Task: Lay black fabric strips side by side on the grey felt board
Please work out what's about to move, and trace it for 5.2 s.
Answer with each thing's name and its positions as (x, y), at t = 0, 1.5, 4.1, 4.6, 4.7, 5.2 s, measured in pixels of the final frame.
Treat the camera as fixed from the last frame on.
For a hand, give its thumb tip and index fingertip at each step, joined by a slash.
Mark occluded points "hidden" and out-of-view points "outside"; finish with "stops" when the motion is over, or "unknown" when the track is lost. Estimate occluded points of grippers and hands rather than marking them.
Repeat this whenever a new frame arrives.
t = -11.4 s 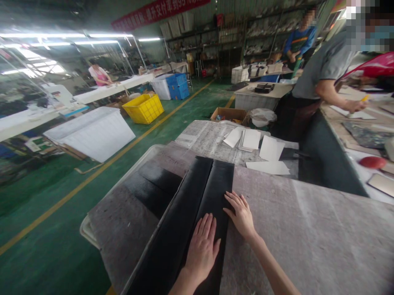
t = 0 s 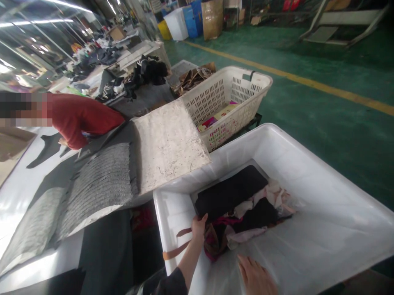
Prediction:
right hand: (242, 264)/(237, 256) (219, 218)/(214, 205) unknown

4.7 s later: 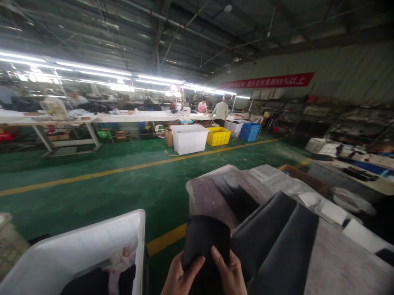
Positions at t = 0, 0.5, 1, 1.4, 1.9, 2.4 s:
stack of black fabric strips: (207, 250) (216, 253) (213, 259) (203, 265) (214, 250) (217, 252)
left hand: (203, 255)/(203, 253) (209, 259)/(207, 254) (204, 261)/(203, 257) (205, 254)/(205, 252) (206, 264)/(203, 258) (211, 262)/(212, 252)
right hand: (213, 248)/(208, 245) (218, 247)/(210, 247) (214, 254)/(211, 254) (214, 255)/(210, 246) (221, 247)/(214, 246) (223, 245)/(216, 242)

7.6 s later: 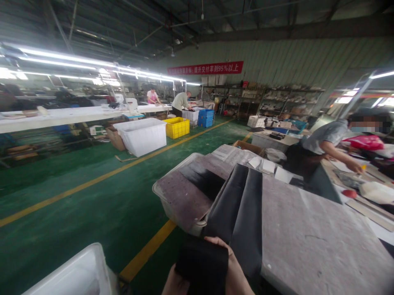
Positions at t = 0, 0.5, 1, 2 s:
stack of black fabric strips: (202, 265) (207, 265) (201, 267) (213, 255)
left hand: (192, 262)/(193, 265) (202, 269)/(201, 257) unknown
right hand: (212, 248)/(208, 241) (212, 247)/(208, 239) (211, 260)/(209, 243) (217, 251)/(212, 248)

